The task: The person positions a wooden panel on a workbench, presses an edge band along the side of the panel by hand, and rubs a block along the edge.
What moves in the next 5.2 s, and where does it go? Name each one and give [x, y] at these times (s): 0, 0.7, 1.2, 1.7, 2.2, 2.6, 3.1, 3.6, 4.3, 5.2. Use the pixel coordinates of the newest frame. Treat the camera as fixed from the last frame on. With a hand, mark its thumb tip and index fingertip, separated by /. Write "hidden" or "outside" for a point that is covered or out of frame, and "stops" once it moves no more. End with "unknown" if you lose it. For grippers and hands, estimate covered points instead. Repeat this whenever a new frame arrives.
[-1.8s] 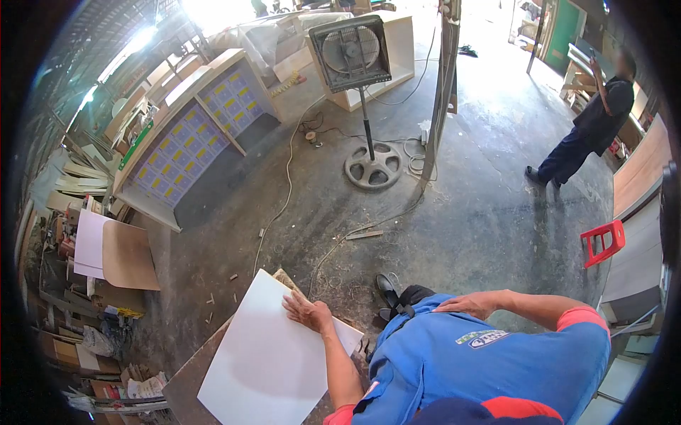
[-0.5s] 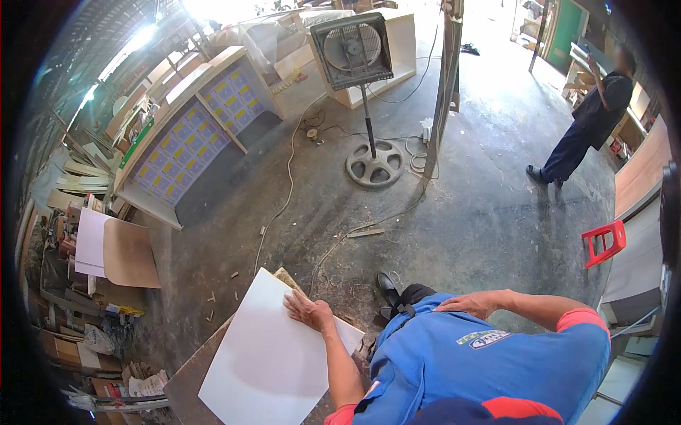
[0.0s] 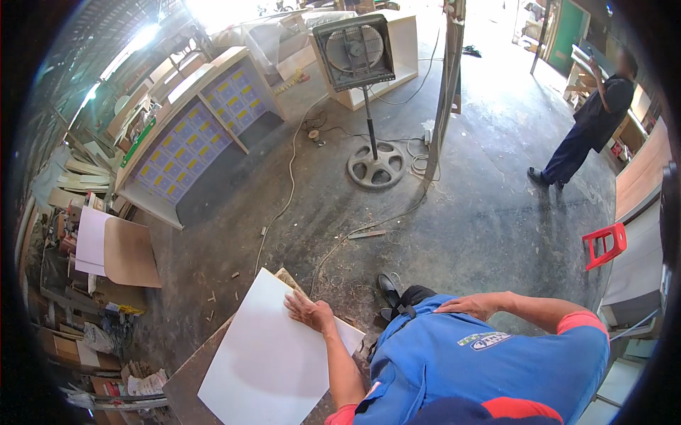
white laminated wooden panel: [272, 350] [272, 350] [272, 372] [271, 374] [276, 358] [284, 346] [280, 344] [279, 350] [279, 353] [276, 367]
left hand: [315, 301]/[294, 289] [316, 298]/[292, 288] [295, 353]/[277, 355] [287, 393]/[275, 398] [295, 389]/[282, 393] [306, 370]/[290, 376] [304, 364]/[286, 368] stops
right hand: [460, 323]/[436, 310] [466, 326]/[436, 308] [396, 292]/[382, 272] [349, 325]/[348, 321] [348, 318]/[353, 317] [357, 299]/[354, 291] [356, 299]/[350, 290] [358, 300]/[355, 292] [360, 298]/[362, 294] [356, 293]/[360, 294]

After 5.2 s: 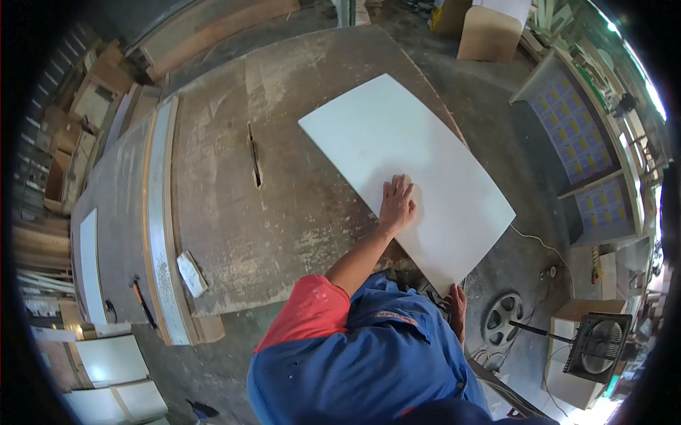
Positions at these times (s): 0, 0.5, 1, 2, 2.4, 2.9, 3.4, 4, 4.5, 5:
white laminated wooden panel: [410, 170] [380, 176] stops
left hand: [410, 198]/[410, 180] [303, 286]/[305, 279] [284, 379]/[290, 374] [140, 396]/[136, 390] [105, 358]/[93, 350] [93, 333]/[87, 326] [93, 314]/[89, 308] [105, 320]/[104, 313] [88, 306]/[94, 300] [98, 286]/[107, 281]
right hand: [454, 282]/[447, 283] [401, 301]/[398, 304] [362, 363]/[368, 359] [122, 373]/[131, 379] [95, 345]/[102, 350] [104, 321]/[109, 323] [105, 320]/[107, 316] [66, 319]/[60, 314] [72, 334]/[75, 330] [67, 341]/[71, 342]

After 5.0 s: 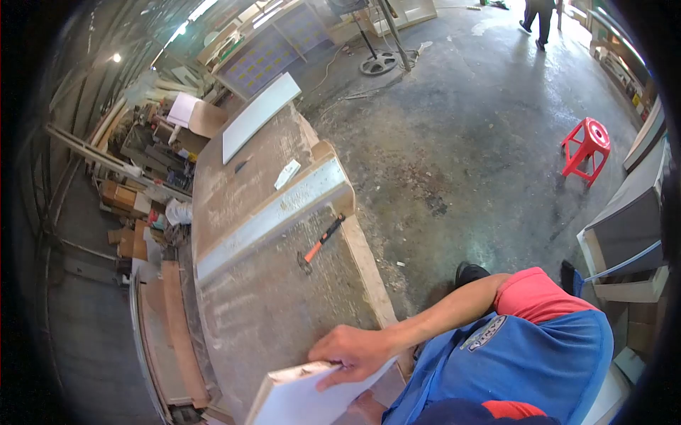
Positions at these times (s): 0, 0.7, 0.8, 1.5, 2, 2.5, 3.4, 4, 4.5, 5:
white laminated wooden panel: [314, 398] [269, 266] [271, 244] [283, 88] [277, 91] [268, 115] [263, 119] [268, 117] [268, 117] [262, 118]
left hand: [336, 389]/[339, 380] [316, 270]/[318, 263] [310, 256]/[311, 249] [292, 113]/[296, 111] [277, 99]/[280, 100] [267, 128]/[265, 139] [256, 137]/[259, 142] stops
right hand: [323, 386]/[329, 367] [337, 110]/[330, 105] [334, 96]/[331, 95] [352, 40]/[351, 44] [327, 53]/[330, 56] [310, 81]/[313, 84] [297, 89]/[298, 90] stops

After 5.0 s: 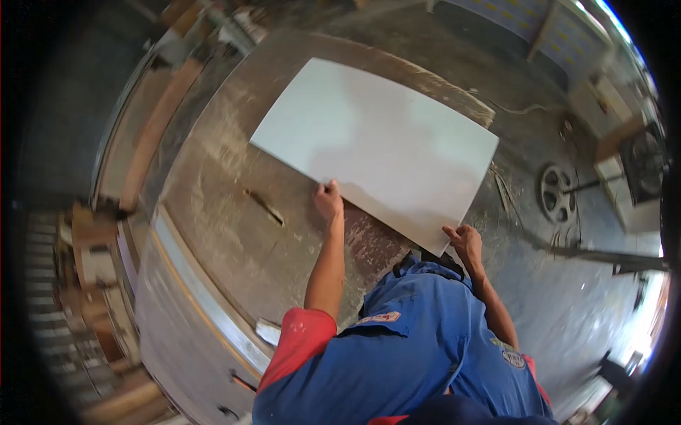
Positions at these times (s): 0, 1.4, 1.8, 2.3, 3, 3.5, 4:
white laminated wooden panel: [378, 147] [362, 147] [362, 147] [389, 146] [403, 151] [396, 147] [397, 145]
left hand: [332, 177]/[326, 183] [299, 151]/[283, 159] [300, 151]/[284, 159] [305, 152]/[291, 156] [423, 245]/[422, 254] stops
right hand: [447, 226]/[457, 233] [449, 224]/[452, 230] [448, 225]/[453, 231] [450, 227]/[464, 233] [473, 147]/[490, 130] stops

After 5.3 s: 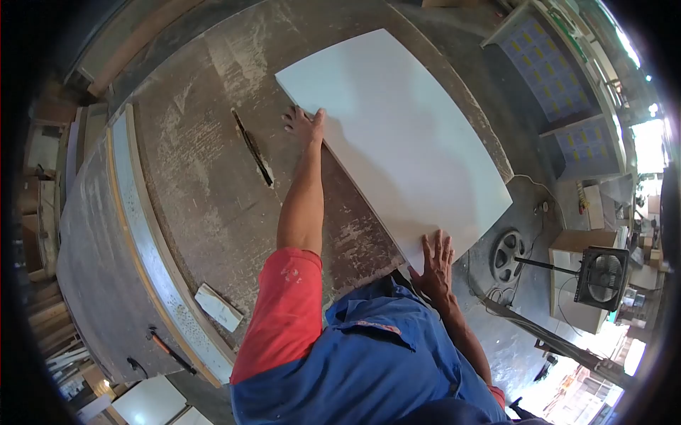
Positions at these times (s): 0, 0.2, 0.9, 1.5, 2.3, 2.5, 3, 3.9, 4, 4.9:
white laminated wooden panel: hidden hidden hidden hidden [457, 85] [431, 109] [384, 158] [469, 161] [474, 159] [550, 215]
white laminated wooden panel: [399, 143] [399, 143] [408, 143] [442, 140] [411, 146] [399, 153] [373, 168] [445, 180] [448, 178] [529, 240]
left hand: [325, 105]/[297, 101] [322, 107]/[297, 103] [393, 206]/[390, 173] [401, 221]/[400, 184] [399, 227]/[378, 191] [346, 126]/[320, 105] outside [220, 32]/[231, 28] [222, 31]/[231, 28] [530, 215]/[553, 215]
right hand: [412, 267]/[425, 234] [412, 267]/[423, 233] [481, 223]/[473, 220] [517, 227]/[514, 230] [485, 276]/[508, 260] [469, 287]/[488, 273] [460, 304]/[468, 296] [517, 286]/[526, 280] [519, 287]/[527, 280] [557, 303]/[572, 299]

